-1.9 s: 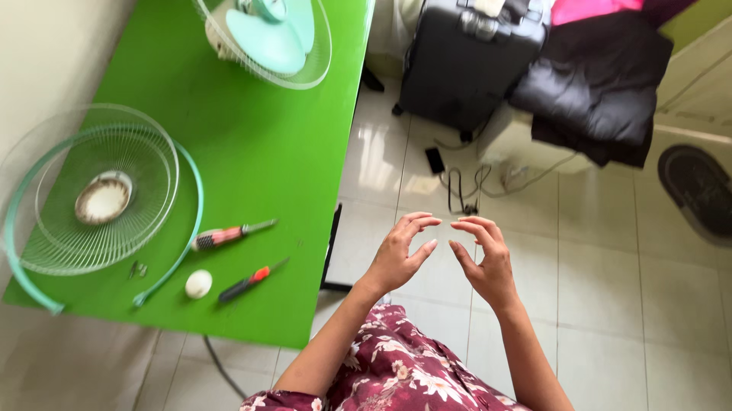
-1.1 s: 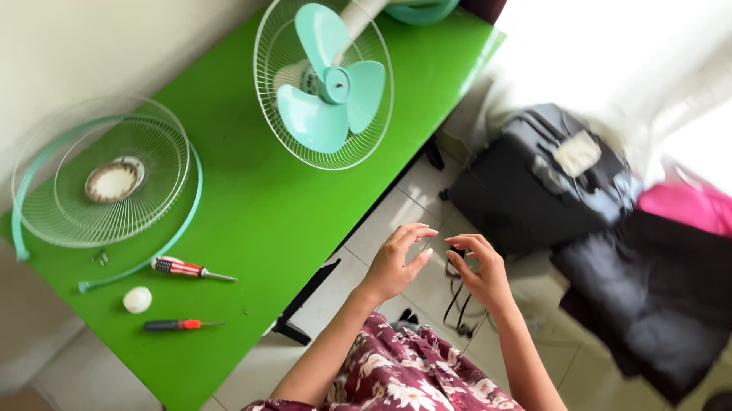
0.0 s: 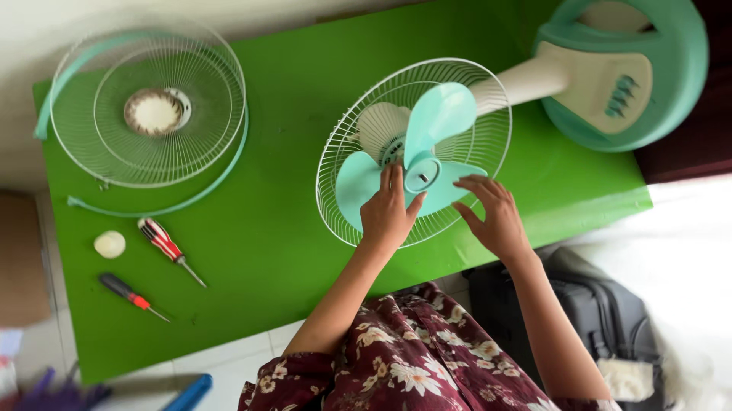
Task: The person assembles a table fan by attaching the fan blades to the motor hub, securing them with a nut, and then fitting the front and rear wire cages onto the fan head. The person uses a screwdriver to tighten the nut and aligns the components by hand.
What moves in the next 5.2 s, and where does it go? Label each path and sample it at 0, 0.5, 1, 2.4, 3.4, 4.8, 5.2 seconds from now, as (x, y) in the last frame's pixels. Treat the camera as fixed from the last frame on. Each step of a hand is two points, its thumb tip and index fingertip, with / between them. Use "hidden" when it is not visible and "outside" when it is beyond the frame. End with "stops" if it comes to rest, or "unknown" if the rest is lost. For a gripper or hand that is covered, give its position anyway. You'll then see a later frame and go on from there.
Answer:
teal three-blade fan propeller: (421, 175) (422, 185) (435, 182) (428, 184) (447, 168) (445, 178) (450, 177)
left hand: (424, 194)/(395, 162) (431, 197)/(390, 184) (441, 194)/(411, 168) (435, 195)/(407, 161) (369, 138)/(366, 132) stops
right hand: (455, 206)/(457, 183) (435, 181)/(434, 159) (442, 183)/(442, 157) (438, 191)/(443, 161) (430, 183)/(466, 151) (432, 193)/(464, 161) (434, 194)/(470, 159)

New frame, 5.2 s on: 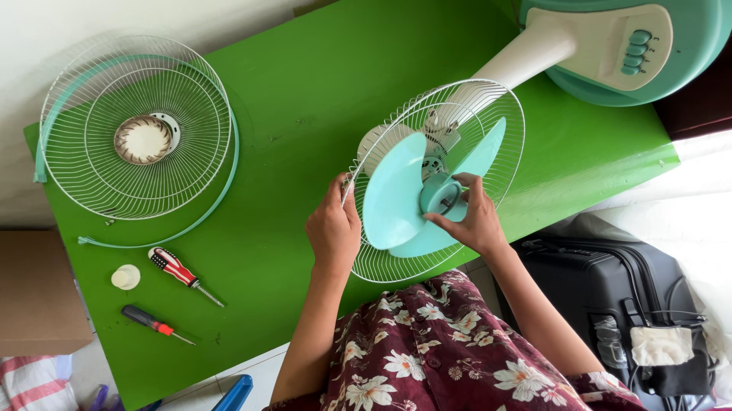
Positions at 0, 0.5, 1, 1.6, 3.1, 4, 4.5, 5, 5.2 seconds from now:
teal three-blade fan propeller: (441, 198) (440, 198) (439, 201) (433, 205) (433, 209) (438, 198) (438, 201) (427, 202) (426, 205)
left hand: (349, 187)/(345, 177) (349, 187)/(347, 179) (351, 187)/(341, 172) (438, 217)/(405, 193) (438, 217)/(404, 196) (437, 212)/(410, 184) (437, 211)/(413, 185) (431, 214)/(403, 187) (429, 217)/(402, 188)
right hand: (427, 219)/(459, 177) (447, 203)/(458, 181) (444, 210)/(456, 179) (442, 216)/(437, 183) (444, 209)/(439, 189) (442, 208)/(444, 183) (443, 207)/(444, 182) (439, 210)/(432, 183) (436, 213)/(434, 184)

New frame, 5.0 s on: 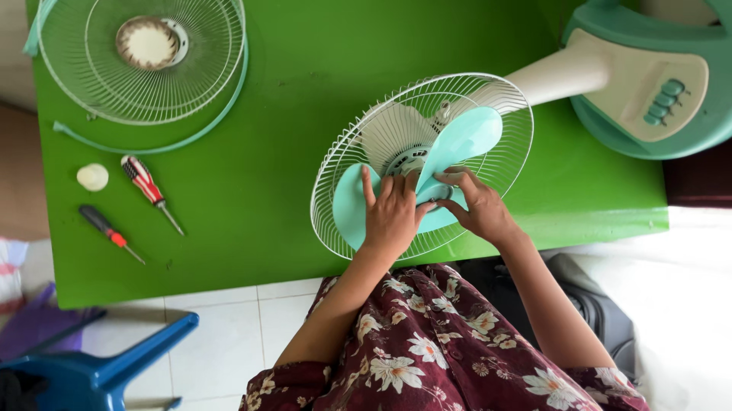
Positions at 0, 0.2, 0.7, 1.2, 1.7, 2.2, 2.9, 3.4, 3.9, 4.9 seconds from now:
left hand: (432, 205)/(413, 170) (430, 207)/(412, 171) (428, 210)/(403, 179) (427, 209)/(401, 179) (429, 207)/(420, 177) (436, 204)/(429, 177) (440, 192)/(437, 156) (441, 197)/(436, 163) (435, 197)/(427, 165) (429, 203)/(402, 178)
right hand: (441, 203)/(443, 175) (437, 206)/(443, 176) (436, 211)/(436, 184) (436, 211)/(435, 183) (438, 212)/(449, 180) (441, 212)/(460, 181) (439, 207)/(458, 176) (442, 203)/(460, 179) (438, 201)/(451, 176) (442, 201)/(447, 181)

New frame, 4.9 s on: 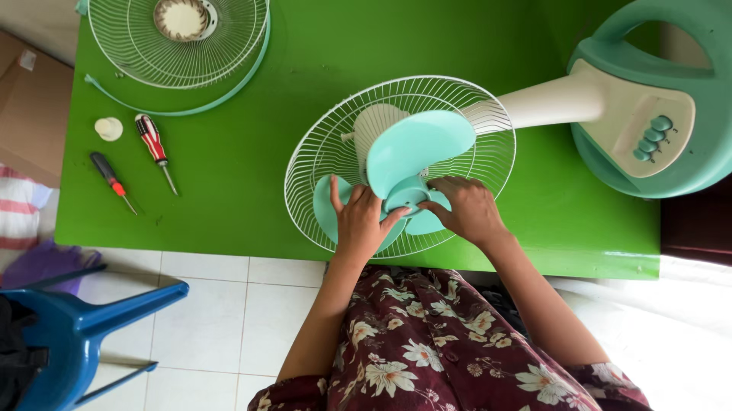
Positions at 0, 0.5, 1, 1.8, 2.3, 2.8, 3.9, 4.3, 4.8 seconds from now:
teal three-blade fan propeller: (406, 201) (408, 203) (403, 204) (431, 197) (436, 200) (436, 208) (429, 201) (408, 194) (392, 206)
left hand: (408, 206)/(385, 178) (407, 218)/(388, 185) (369, 187)/(349, 158) (370, 183)/(362, 147) (381, 180)/(380, 157) (379, 168)/(379, 138) (394, 218)/(382, 181) (405, 208)/(379, 174) (391, 212)/(361, 190)
right hand: (422, 205)/(431, 186) (419, 214)/(430, 193) (418, 225)/(425, 220) (409, 218)/(446, 200) (410, 221)/(456, 180) (411, 224)/(461, 192) (447, 212)/(467, 201) (413, 212)/(431, 201) (409, 206)/(422, 197)

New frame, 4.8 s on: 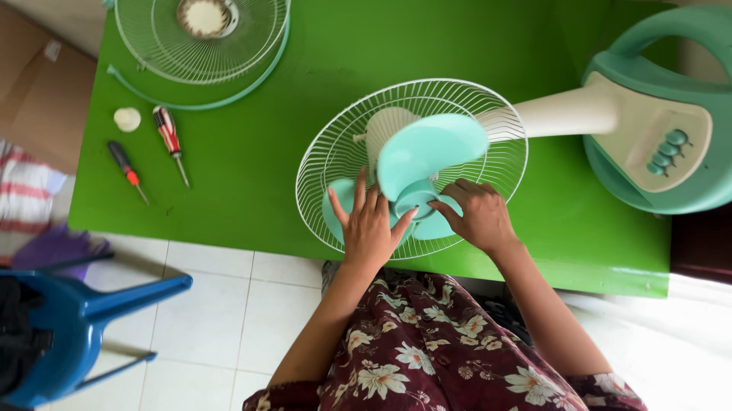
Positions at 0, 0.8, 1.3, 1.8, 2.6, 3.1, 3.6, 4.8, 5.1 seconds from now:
teal three-blade fan propeller: (415, 204) (416, 202) (418, 199) (419, 215) (280, 261) (111, 280) (25, 206) outside outside
left hand: (415, 210)/(385, 187) (405, 208)/(385, 193) (406, 204)/(385, 193) (409, 221)/(388, 210) (257, 286)/(249, 277) (49, 340)/(41, 320) outside outside outside
right hand: (433, 205)/(445, 197) (428, 208)/(444, 203) (428, 207)/(443, 200) (437, 217)/(450, 207) (362, 226)/(369, 228) (200, 238)/(213, 239) (116, 167)/(135, 173) (37, 109)/(52, 121) (73, 83)/(85, 93)

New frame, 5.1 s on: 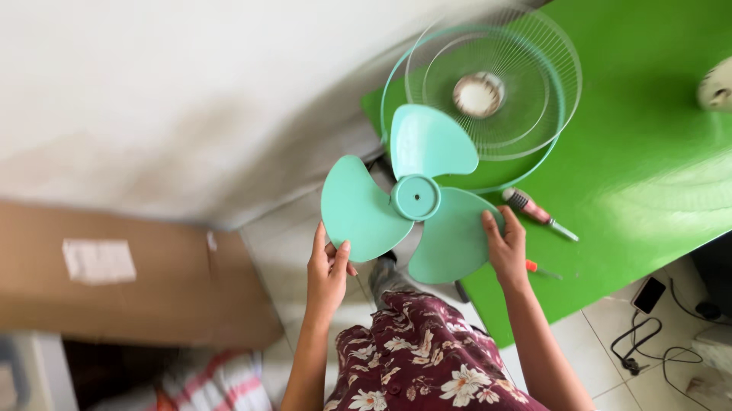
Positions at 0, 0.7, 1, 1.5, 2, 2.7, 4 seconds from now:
teal three-blade fan propeller: (416, 198) (454, 109) (455, 113) (459, 127) (483, 99) stops
left hand: (348, 243)/(328, 214) (382, 97)/(377, 82) (393, 106)/(391, 86) (404, 142)/(402, 120) (453, 188)/(459, 163) (592, 346)/(610, 314) outside
right hand: (485, 213)/(484, 218) (472, 175)/(485, 169) (462, 183)/(476, 181) (462, 198)/(482, 196) (474, 236)/(506, 230) (580, 359)/(614, 358) outside

